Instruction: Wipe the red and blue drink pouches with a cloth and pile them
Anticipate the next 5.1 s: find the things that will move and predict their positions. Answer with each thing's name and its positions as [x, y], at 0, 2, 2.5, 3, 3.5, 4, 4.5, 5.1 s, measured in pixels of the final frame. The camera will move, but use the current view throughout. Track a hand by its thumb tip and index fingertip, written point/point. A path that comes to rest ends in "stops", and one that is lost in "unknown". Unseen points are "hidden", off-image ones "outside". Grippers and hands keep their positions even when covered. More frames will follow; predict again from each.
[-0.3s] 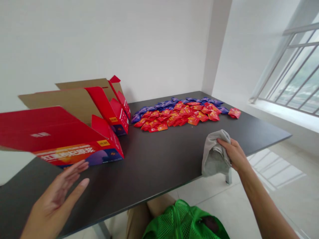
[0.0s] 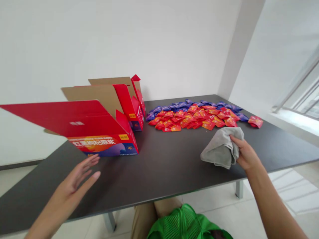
open red cardboard box: [97, 131] [97, 131] [97, 131] [97, 131] [97, 131] [97, 131] [97, 131] [104, 123]
grey cloth: [222, 148] hidden [212, 143] [216, 140] stops
red drink pouch: hidden hidden hidden hidden hidden [193, 115] [196, 114] [182, 154]
left hand: [104, 170]/[103, 155] outside [120, 182]/[121, 173] [140, 159]/[143, 153] [147, 154]/[152, 148] [149, 156]/[153, 149] [148, 158]/[151, 151] [132, 140]/[100, 135]

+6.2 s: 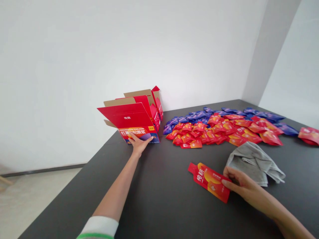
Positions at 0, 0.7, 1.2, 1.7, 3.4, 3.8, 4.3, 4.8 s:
grey cloth: [254, 163] [254, 163] [254, 163] hidden [241, 171] [237, 172] stops
red drink pouch: [211, 181] [207, 185] [190, 206] [191, 194] [185, 136] [180, 124] [167, 141] [187, 126]
left hand: [152, 138]/[129, 134] [160, 165]/[159, 153] [183, 204]/[180, 207] [179, 195]/[181, 198] [177, 136]/[178, 137] [178, 125]/[178, 126] [160, 138]/[161, 137] [185, 129]/[180, 123]
right hand: [223, 181]/[228, 184] [221, 182]/[225, 184] [208, 184]/[208, 181] unknown

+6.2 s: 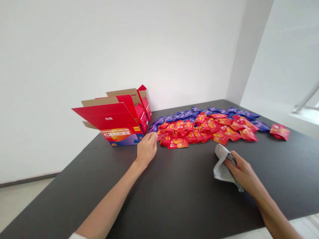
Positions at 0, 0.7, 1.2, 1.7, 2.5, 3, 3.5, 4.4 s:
grey cloth: [225, 167] [179, 191] [178, 195] [213, 150] [213, 150] [213, 150] [213, 150] [206, 164]
red drink pouch: hidden [168, 190] [165, 190] [171, 179] [167, 181] [167, 180] [158, 172] [166, 173]
left hand: [156, 140]/[159, 138] [176, 198]/[177, 179] [175, 197]/[175, 187] [169, 195]/[167, 173] [166, 200]/[163, 173] [165, 200]/[163, 174] [158, 186]/[154, 168] [163, 183]/[162, 171]
right hand: [223, 160]/[227, 164] [181, 182]/[180, 180] [178, 186]/[176, 184] [178, 155]/[173, 143] unknown

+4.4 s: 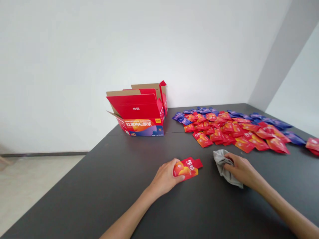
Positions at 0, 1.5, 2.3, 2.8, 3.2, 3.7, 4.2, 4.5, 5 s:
open red cardboard box: [140, 116] [129, 116] [133, 115] stops
grey cloth: [227, 167] [191, 167] [203, 165] [201, 163] [192, 169] [185, 172] [193, 162] [190, 164] [198, 162]
red drink pouch: [186, 169] [165, 163] [167, 163] [182, 170] [185, 179] [192, 172] [187, 175] stops
left hand: [184, 178]/[182, 166] [163, 173]/[159, 163] [167, 171]/[164, 162] [183, 185]/[182, 166] [189, 187]/[190, 174] [187, 187]/[186, 183] [190, 188]/[188, 172] [189, 187]/[187, 174] [188, 188]/[184, 168]
right hand: [226, 164]/[223, 160] [152, 131]/[158, 124] [208, 175]/[208, 158] [206, 168]/[206, 168] [194, 174]/[195, 170] [187, 173]/[189, 169] [192, 168]/[195, 165] [190, 169]/[193, 167] [198, 162]/[201, 162]

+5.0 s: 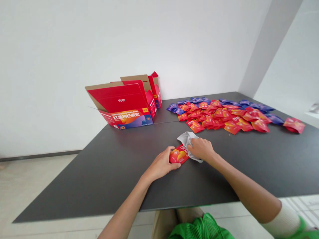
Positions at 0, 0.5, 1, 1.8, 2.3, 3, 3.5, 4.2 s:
grey cloth: [190, 144] [176, 157] [185, 146] [188, 141] [181, 151] [185, 148] [180, 157] [195, 146]
red drink pouch: [179, 155] [175, 158] [175, 156] [173, 154] [172, 156] [174, 154] [174, 158] [177, 152]
left hand: [181, 165]/[177, 150] [174, 163]/[174, 155] [177, 164]/[173, 157] [173, 165]/[170, 150] [177, 164]/[175, 151] [178, 163]/[176, 149] [179, 165]/[179, 150] [175, 161]/[173, 145]
right hand: [190, 145]/[193, 145] [173, 157]/[175, 155] [182, 149]/[185, 149] [186, 141]/[190, 143] [178, 153]/[179, 152] [180, 152]/[182, 151] [178, 157]/[179, 156] [192, 144]/[195, 145]

